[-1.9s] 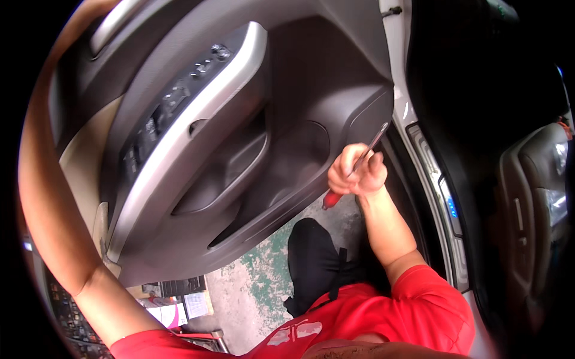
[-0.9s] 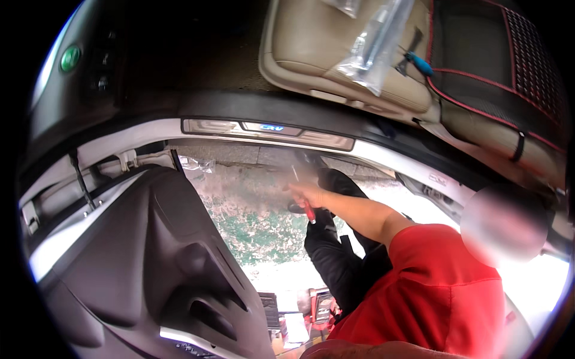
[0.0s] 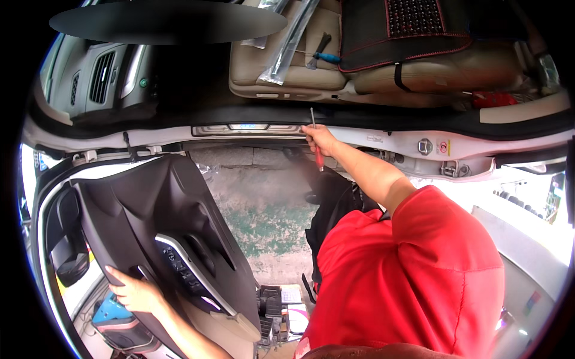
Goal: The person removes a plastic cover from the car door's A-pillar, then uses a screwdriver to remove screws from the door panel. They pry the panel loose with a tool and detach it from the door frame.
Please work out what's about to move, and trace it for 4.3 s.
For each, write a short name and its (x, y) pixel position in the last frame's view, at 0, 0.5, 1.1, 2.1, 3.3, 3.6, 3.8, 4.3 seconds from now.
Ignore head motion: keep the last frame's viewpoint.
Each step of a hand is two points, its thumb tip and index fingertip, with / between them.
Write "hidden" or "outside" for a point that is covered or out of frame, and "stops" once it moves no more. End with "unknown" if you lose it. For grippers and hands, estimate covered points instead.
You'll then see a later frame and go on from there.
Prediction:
red-handled screwdriver: (317, 148) (292, 151) (312, 141) (317, 143) (313, 147) (312, 149) stops
left hand: (129, 278)/(105, 267) (137, 289)/(113, 285) (214, 281)/(190, 279) (208, 278)/(183, 268) stops
right hand: (302, 126)/(304, 133) (269, 136)/(273, 140) (290, 131)/(294, 135) (295, 131)/(298, 133) (292, 139)/(296, 141) (292, 141)/(295, 143) stops

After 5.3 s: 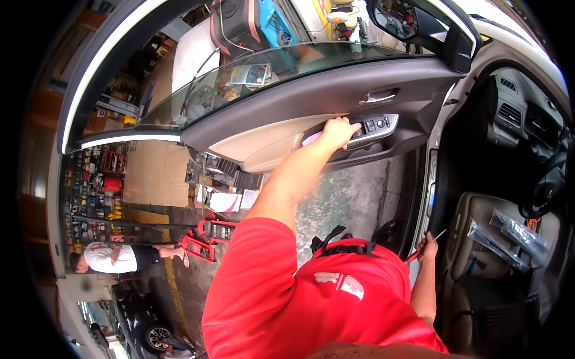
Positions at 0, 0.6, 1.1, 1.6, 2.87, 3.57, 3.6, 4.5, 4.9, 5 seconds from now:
red-handled screwdriver: (422, 250) (424, 250) (422, 249) (419, 249) (413, 248) (474, 266) (473, 268) hidden hidden hidden
teal-handled screwdriver: (475, 263) (475, 263) (475, 263) (475, 263) (475, 263) hidden hidden (468, 265) (475, 248) (466, 229)
flat black metal pry tool: (478, 262) (478, 262) (478, 262) (478, 262) (478, 262) (471, 264) (472, 266) (469, 263) (483, 253) (473, 228)
left hand: (343, 145)/(358, 127) (345, 143)/(358, 127) (345, 142)/(357, 128) (338, 146)/(353, 126) (330, 137)/(345, 114) (322, 140)/(326, 122) (322, 140)/(326, 122) (323, 141)/(324, 125) stops
right hand: (429, 232)/(425, 233) (431, 233)/(427, 235) (429, 231)/(426, 234) (424, 232)/(422, 235) (421, 238)/(418, 239) (474, 262)/(474, 269) (474, 262)/(473, 268) (465, 263)/(465, 267) (475, 249)/(471, 254) (466, 227)/(459, 234)

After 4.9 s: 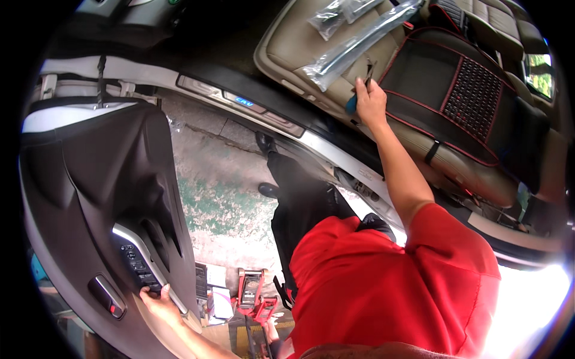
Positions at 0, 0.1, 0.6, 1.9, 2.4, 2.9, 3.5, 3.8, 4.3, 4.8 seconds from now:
red-handled screwdriver: hidden hidden hidden (332, 226) (360, 253) (372, 269) (374, 293) (372, 296) (383, 299) (377, 310)
car front door with switch panel: (126, 265) (126, 265) (126, 265) (126, 265) (126, 265) (126, 265) (132, 305) (145, 323) (192, 321) (252, 343)
teal-handled screwdriver: (354, 101) (317, 120) hidden (338, 255) (366, 276) (374, 287) (370, 308) (369, 312) (380, 312) (375, 321)
flat black metal pry tool: (368, 77) (320, 87) hidden (323, 225) (359, 257) (375, 270) (377, 294) (375, 298) (389, 299) (387, 311)
blue-handled bent pry tool: hidden hidden hidden (320, 204) (357, 239) (373, 256) (379, 282) (378, 286) (391, 290) (388, 303)
left hand: (164, 288)/(148, 288) (164, 290)/(148, 289) (157, 280)/(146, 287) (184, 280)/(171, 285) (255, 293)/(253, 290) outside outside outside outside outside
right hand: (352, 83)/(354, 89) (310, 94)/(314, 105) (222, 29)/(225, 27) (322, 226)/(320, 215) (352, 256)/(351, 248) (367, 269)/(366, 261) (371, 290)/(370, 285) (371, 294)/(370, 288) (383, 297)/(383, 291) (374, 312)/(375, 308)

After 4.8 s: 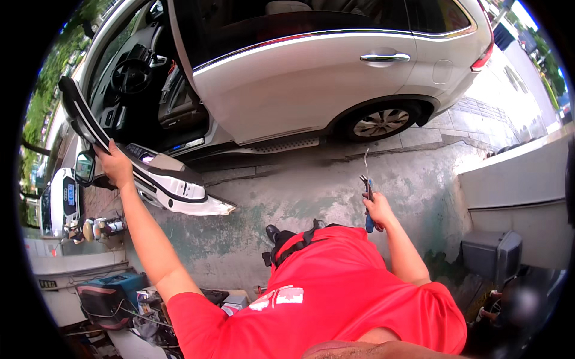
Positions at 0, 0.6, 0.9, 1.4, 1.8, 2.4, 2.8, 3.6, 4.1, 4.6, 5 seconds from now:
red-handled screwdriver: (374, 210) (419, 240) (439, 229) (464, 225) (483, 185) (452, 139) (409, 114) (326, 79) (311, 68) (322, 69) (322, 67)
car front door with switch panel: (139, 171) (148, 130) (148, 130) (148, 130) (148, 130) hidden hidden hidden hidden hidden hidden
car rear door with single switch: (301, 76) (301, 76) (301, 76) (305, 68) (285, 119) (258, 205) (263, 226) (248, 210) (254, 194) (260, 176) (260, 176)
teal-handled screwdriver: (369, 221) (425, 248) (446, 227) (473, 221) (496, 185) (471, 137) (423, 114) (325, 74) (306, 60) (311, 54) (311, 54)
flat black metal pry tool: (367, 187) (424, 218) (448, 206) (473, 205) (482, 169) (439, 129) (391, 109) (312, 72) (304, 66) (312, 59) (312, 62)
blue-handled bent pry tool: (369, 181) (421, 215) (445, 208) (470, 208) (476, 169) (426, 128) (378, 107) (311, 78) (305, 71) stops
left hand: (111, 148)/(96, 150) (293, 110)/(285, 100) (381, 76)/(376, 68) (412, 76)/(407, 70) (422, 154)/(422, 149) (386, 334)/(356, 336) (358, 323)/(340, 353) (322, 338)/(308, 333) unknown
right hand: (369, 214)/(368, 209) (408, 229)/(407, 225) (431, 220)/(430, 217) (457, 217)/(456, 215) (469, 181)/(467, 180) (429, 145)/(424, 143) (384, 120)/(380, 121) (309, 84)/(312, 84) (306, 77)/(307, 77) (311, 71)/(314, 71) (314, 75)/(317, 71)

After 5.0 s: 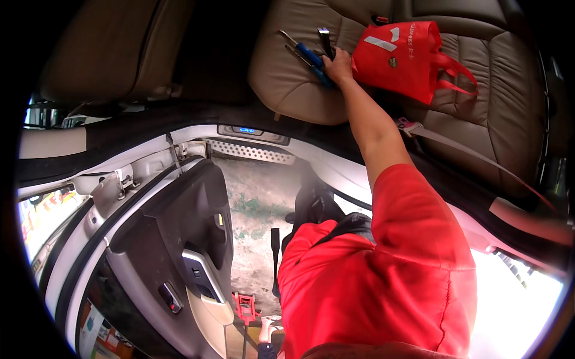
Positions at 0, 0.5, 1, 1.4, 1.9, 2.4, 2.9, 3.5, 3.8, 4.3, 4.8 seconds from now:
red-handled screwdriver: (335, 83) (339, 80) (343, 77) stops
teal-handled screwdriver: (317, 72) (317, 72) (310, 74) (313, 66) (314, 72) (314, 72) (314, 72) (315, 69) (320, 57) (242, 115) (326, 69)
blue-handled bent pry tool: (301, 48) (301, 48) (301, 48) (301, 48) (309, 44) (218, 145) (184, 194) (297, 80) stops
right hand: (323, 56)/(334, 48) (316, 54)/(321, 50) (310, 80)/(316, 75) (309, 57)/(314, 52) (315, 51)/(319, 49) (242, 156)/(239, 145) (208, 195)/(199, 177) (321, 69)/(326, 69) (315, 60)/(323, 59) (248, 115)/(254, 108) (341, 74)/(341, 74)

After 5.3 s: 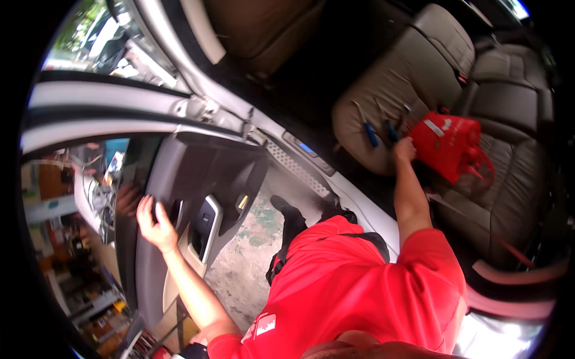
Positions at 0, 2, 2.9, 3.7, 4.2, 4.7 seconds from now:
red-handled screwdriver: (404, 144) (205, 134) (210, 131) (207, 132) stops
right hand: (404, 140)/(407, 142) (232, 130)/(224, 127) (238, 129)/(226, 131) (230, 130)/(219, 135) (227, 127)/(229, 131) (238, 127)/(240, 133)

